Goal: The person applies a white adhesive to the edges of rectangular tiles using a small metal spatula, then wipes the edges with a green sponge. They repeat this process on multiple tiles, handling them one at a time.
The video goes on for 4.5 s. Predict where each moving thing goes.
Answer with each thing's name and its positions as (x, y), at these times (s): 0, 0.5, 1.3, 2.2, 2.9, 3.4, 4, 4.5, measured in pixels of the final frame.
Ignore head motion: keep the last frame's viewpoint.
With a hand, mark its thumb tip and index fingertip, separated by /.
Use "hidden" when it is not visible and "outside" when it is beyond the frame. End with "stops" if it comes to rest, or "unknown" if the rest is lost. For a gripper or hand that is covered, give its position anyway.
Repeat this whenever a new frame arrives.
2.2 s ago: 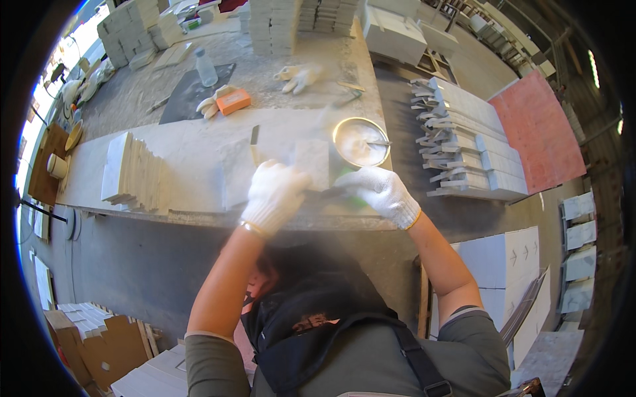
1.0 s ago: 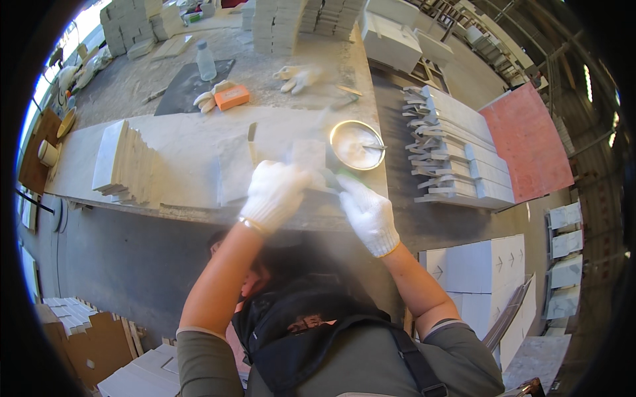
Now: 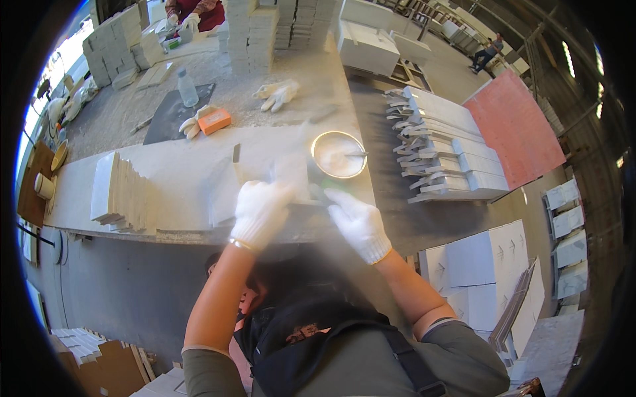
white rectangular marble tile: (293, 197) (299, 192) (305, 200) (306, 210) (300, 210) (332, 238) (363, 221) (361, 220)
small flat metal spatula blade: (319, 193) (341, 192) (323, 208) (326, 196) (325, 191) (381, 203) (382, 220) (373, 222)
left hand: (282, 207)/(285, 201) (285, 204)/(292, 190) (301, 225)/(295, 186) (305, 235)/(302, 197) (300, 236)/(297, 197) (329, 260)/(333, 225) (359, 240)/(364, 209) (358, 239)/(360, 208)
right hand: (330, 209)/(327, 190) (355, 206)/(349, 192) (335, 216)/(330, 203) (332, 210)/(328, 192) (331, 199)/(324, 183) (386, 217)/(381, 206) (387, 227)/(382, 218) (378, 230)/(370, 219)

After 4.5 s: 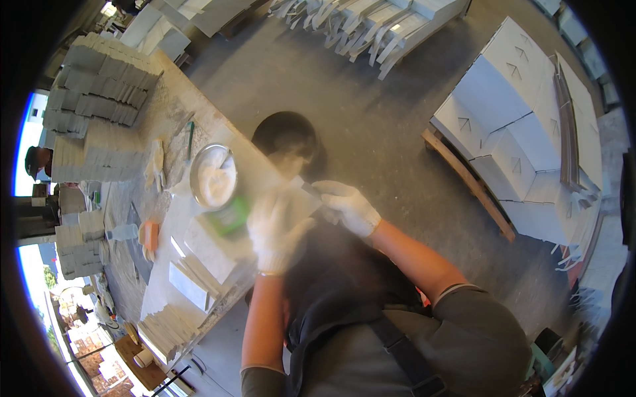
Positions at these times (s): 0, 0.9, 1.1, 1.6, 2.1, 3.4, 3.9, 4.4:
small flat metal spatula blade: (312, 191) (313, 193) (314, 195) (316, 195) (320, 200) (322, 191) (310, 205) (352, 204)
right hand: (321, 196)/(309, 187) (325, 201)/(312, 193) (326, 203)/(313, 194) (330, 206)/(317, 197) (335, 212)/(322, 204) (339, 195)/(329, 186) (330, 201)/(321, 193) (372, 204)/(362, 188)

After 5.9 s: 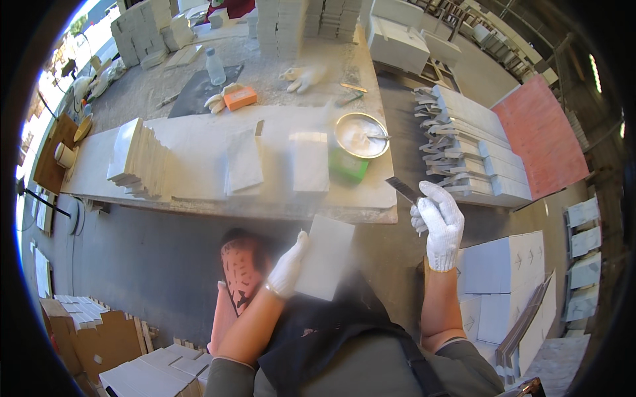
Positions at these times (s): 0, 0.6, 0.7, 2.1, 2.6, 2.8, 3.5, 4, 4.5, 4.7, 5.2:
white rectangular marble tile: (325, 257) (314, 259) (316, 259) (320, 272) (311, 267) (312, 267) (314, 201) (314, 182) (317, 188) stops
small flat metal spatula blade: (403, 190) (368, 144) (368, 145) (373, 151) (373, 151) (373, 151) (373, 151) (373, 151) (374, 150) (370, 149) (342, 183)
left hand: (298, 231)/(328, 239) (309, 255)/(314, 244) (311, 254)/(318, 247) (314, 270)/(322, 256) (305, 258)/(315, 248) (308, 257)/(317, 248) (282, 188)/(272, 168) (307, 159)/(309, 142) (317, 159)/(313, 142) stops
right hand: (422, 203)/(421, 187) (369, 150)/(370, 141) (357, 172)/(354, 150) (325, 218)/(323, 188) (328, 227)/(318, 216) (329, 235)/(319, 217) (345, 209)/(345, 192) (326, 209)/(321, 212) (380, 159)/(387, 151) (368, 151)/(370, 149) (356, 190)/(347, 178)

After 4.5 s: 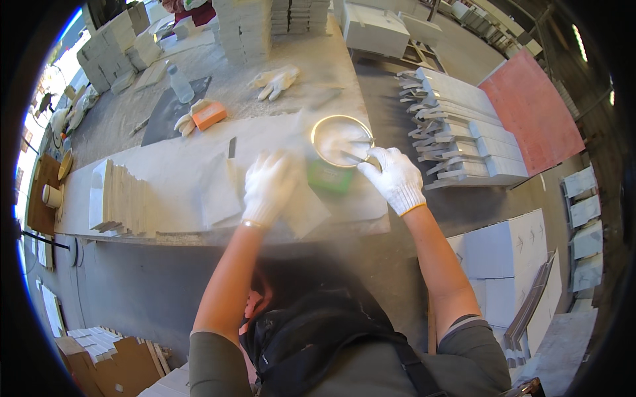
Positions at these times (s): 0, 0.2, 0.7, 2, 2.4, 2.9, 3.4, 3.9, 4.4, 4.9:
small flat metal spatula blade: (358, 158) (353, 156) (326, 200) (310, 200) (311, 198) (313, 199) (318, 208) stops
right hand: (365, 166)/(372, 156) (351, 158)/(354, 153) (342, 205)/(331, 192) (327, 202)/(316, 191) (328, 202)/(316, 190) (330, 204)/(318, 192) (338, 210)/(323, 199) stops

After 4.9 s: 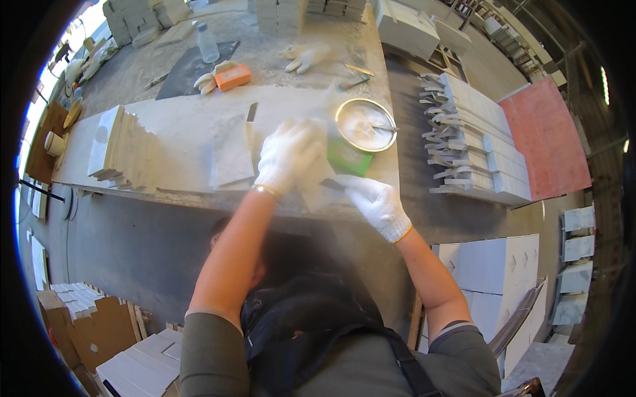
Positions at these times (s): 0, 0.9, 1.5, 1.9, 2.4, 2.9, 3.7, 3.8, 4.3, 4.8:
small flat metal spatula blade: (334, 185) (321, 220) (339, 226) (301, 242) (368, 213) (326, 154) (327, 175) (343, 169) (337, 201) (326, 209)
left hand: (318, 147)/(315, 133) (318, 148)/(313, 130) (276, 193)/(264, 169) (314, 257)/(313, 249) (289, 218)/(291, 227) (312, 196)/(317, 193) (314, 199)/(320, 200) (310, 201)/(317, 202) (303, 217)/(307, 219) (303, 217)/(307, 220)
right hand: (349, 194)/(340, 177) (342, 229)/(327, 217) (349, 253)/(344, 223) (311, 267)/(310, 233) (381, 229)/(373, 214) (343, 163)/(335, 152) (345, 180)/(335, 171) (361, 182)/(352, 170) (353, 225)/(349, 214) (341, 229)/(334, 221)

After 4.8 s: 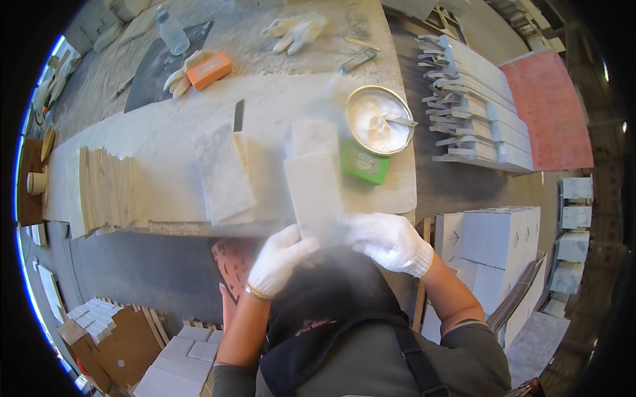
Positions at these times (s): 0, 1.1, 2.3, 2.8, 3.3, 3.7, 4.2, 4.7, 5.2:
white rectangular marble tile: (315, 199) (360, 134) (368, 123) (369, 122) (341, 127) (333, 128) stops
small flat metal spatula blade: (341, 228) (410, 130) (410, 130) (416, 129) (410, 138) (412, 142) (412, 142) hidden hidden
small white glue bottle: hidden hidden hidden hidden hidden (355, 78) (359, 72) (398, 126) (392, 127)
left hand: (316, 240)/(319, 236) (349, 171)/(348, 166) (361, 156)/(362, 156) (362, 156)/(362, 157) (337, 157)/(340, 155) (329, 158)/(335, 155) (338, 158)/(342, 156) stops
right hand: (358, 246)/(350, 241) (414, 139)/(409, 135) (417, 144)/(411, 136) (424, 145)/(418, 139) (408, 136)/(413, 123) (348, 102)/(346, 76) (357, 85)/(354, 66) (401, 139)/(394, 118) (398, 143)/(391, 126)

